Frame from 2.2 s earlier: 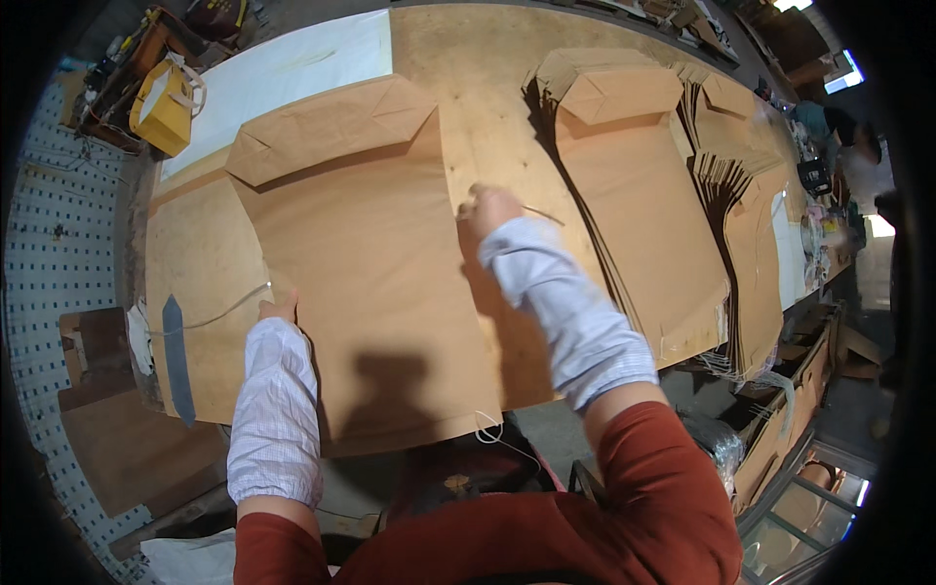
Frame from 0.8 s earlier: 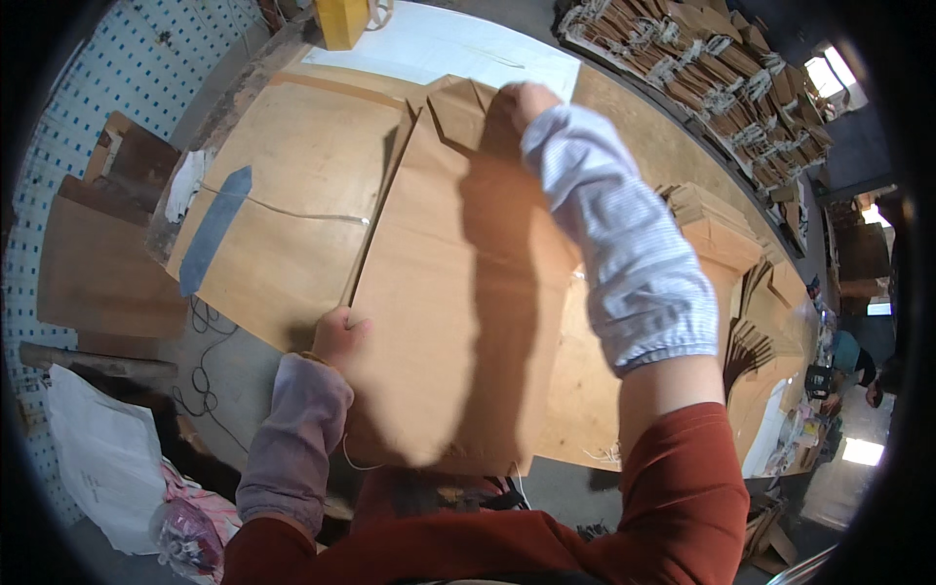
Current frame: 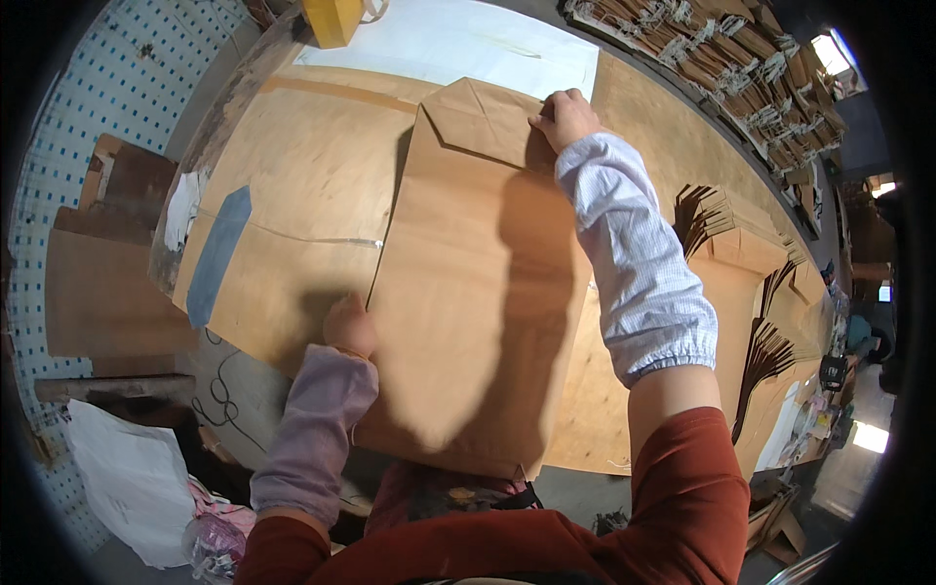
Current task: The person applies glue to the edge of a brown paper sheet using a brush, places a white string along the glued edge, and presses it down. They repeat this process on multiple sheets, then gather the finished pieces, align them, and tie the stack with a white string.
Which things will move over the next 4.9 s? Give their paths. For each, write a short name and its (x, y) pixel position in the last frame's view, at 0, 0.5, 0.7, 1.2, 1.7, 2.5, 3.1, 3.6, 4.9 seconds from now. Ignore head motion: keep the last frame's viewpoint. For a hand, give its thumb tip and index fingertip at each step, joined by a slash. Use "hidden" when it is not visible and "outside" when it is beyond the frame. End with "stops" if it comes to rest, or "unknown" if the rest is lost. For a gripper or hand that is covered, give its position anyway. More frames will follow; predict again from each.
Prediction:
stack of brown paper bags: (475, 278) (488, 266) (488, 260) (480, 266) (474, 294) (511, 303) (556, 303) stops
stack of brown paper bags: (727, 300) (727, 300) (727, 300) (727, 300) (727, 300) (727, 300) (717, 344) (724, 339) (713, 350)
left hand: (369, 308)/(358, 302) (497, 107)/(473, 88) (496, 112)/(476, 93) (484, 112)/(470, 82) (337, 339)/(328, 346) (410, 442)/(416, 387) (656, 327)/(646, 331) (653, 319)/(637, 320) (640, 332)/(632, 328)
right hand: (535, 118)/(547, 105) (555, 114)/(568, 105) (582, 143)/(593, 128) (575, 146)/(592, 129) (517, 375)/(539, 366) (499, 452)/(506, 409) (716, 361)/(732, 360) stops

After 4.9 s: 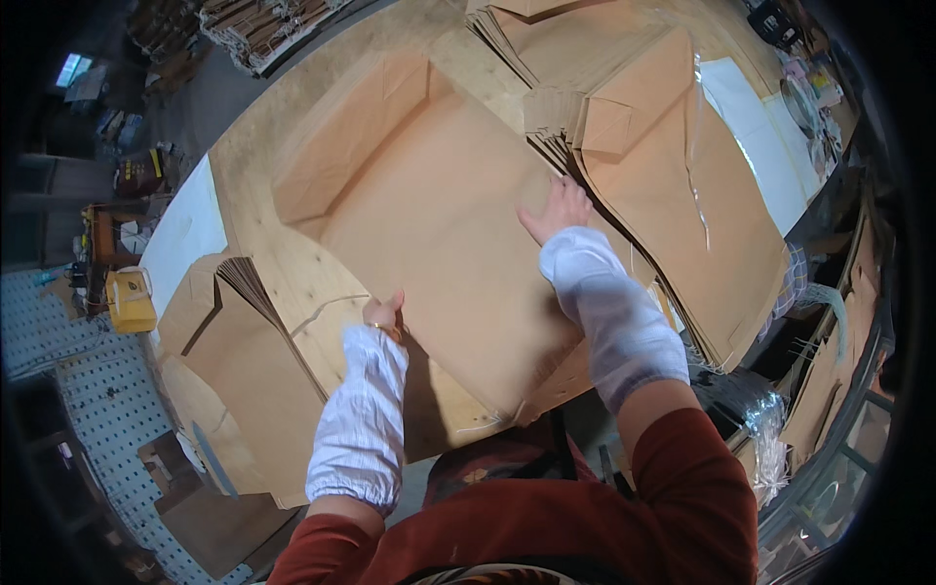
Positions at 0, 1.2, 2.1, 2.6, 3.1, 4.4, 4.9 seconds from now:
stack of brown paper bags: (446, 241) (409, 308) (450, 453) (434, 445) (447, 410) (506, 387) (481, 359)
left hand: (401, 290)/(393, 293) (417, 344)/(431, 336) (296, 444)/(288, 443) (315, 446)/(293, 440) (321, 422)/(285, 391) (400, 392)/(358, 359) (401, 396)/(365, 345)
right hand: (524, 210)/(556, 177) (437, 371)/(446, 345) (624, 427)/(630, 429) (587, 410)/(595, 396) (510, 393)/(493, 372) (685, 384)/(717, 346) (598, 355)/(591, 327)

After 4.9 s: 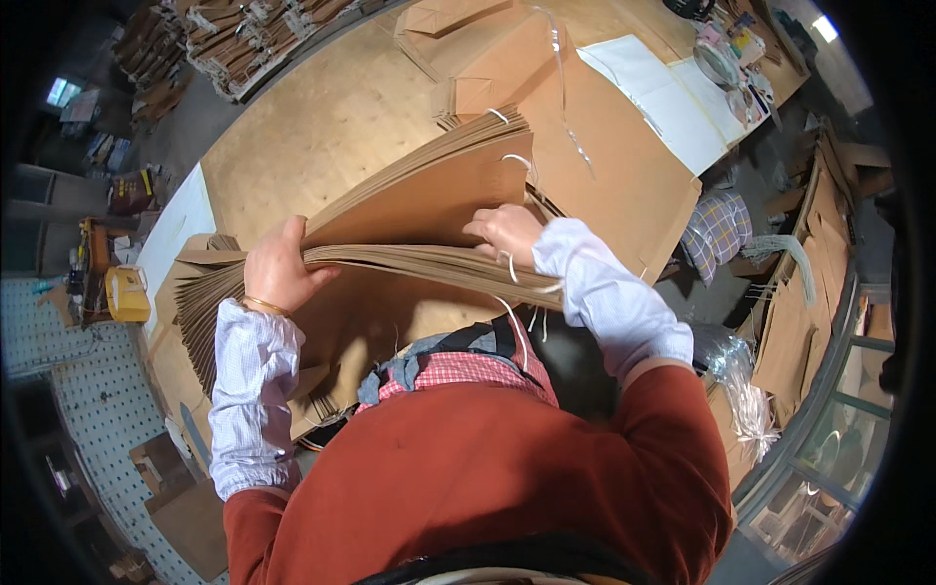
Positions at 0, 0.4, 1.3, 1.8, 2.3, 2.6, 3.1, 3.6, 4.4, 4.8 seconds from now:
stack of brown paper bags: (383, 246) (378, 249) (384, 237) (385, 232) (391, 240) (387, 242) (386, 248) (382, 249) (385, 243) (363, 257)
left hand: (327, 269)/(303, 226) (330, 266)/(302, 232) (329, 260)/(296, 249) (330, 259)/(299, 241) (329, 258)/(300, 243) (328, 258)/(300, 244) (330, 259)/(303, 244) (330, 261)/(302, 243) (332, 257)/(304, 244) (336, 254)/(309, 247)
right hand: (477, 244)/(468, 224) (500, 200)/(485, 178) (584, 175)/(571, 166) (554, 130)/(515, 118) (566, 152)/(524, 137) (555, 194)/(534, 143) (517, 288)/(492, 246) (500, 184)/(498, 155) (533, 187)/(536, 175) (400, 261)/(375, 200)

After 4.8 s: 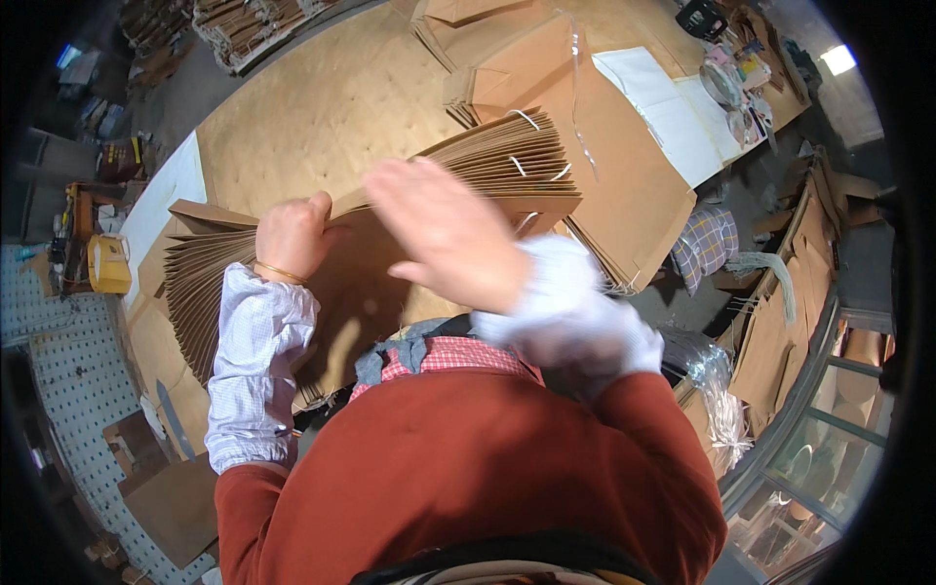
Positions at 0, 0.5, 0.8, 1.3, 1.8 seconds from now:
stack of brown paper bags: (373, 234) (319, 286) (344, 298) (322, 292) (314, 291)
left hand: (345, 229)/(319, 219) (227, 295)/(219, 287) (255, 304)/(251, 300) (281, 282)/(274, 266) (327, 367)/(256, 339)
right hand: (418, 240)/(403, 174) (409, 205)/(408, 203) (493, 236)/(491, 220) (339, 276)/(325, 250) (311, 297)/(298, 266)

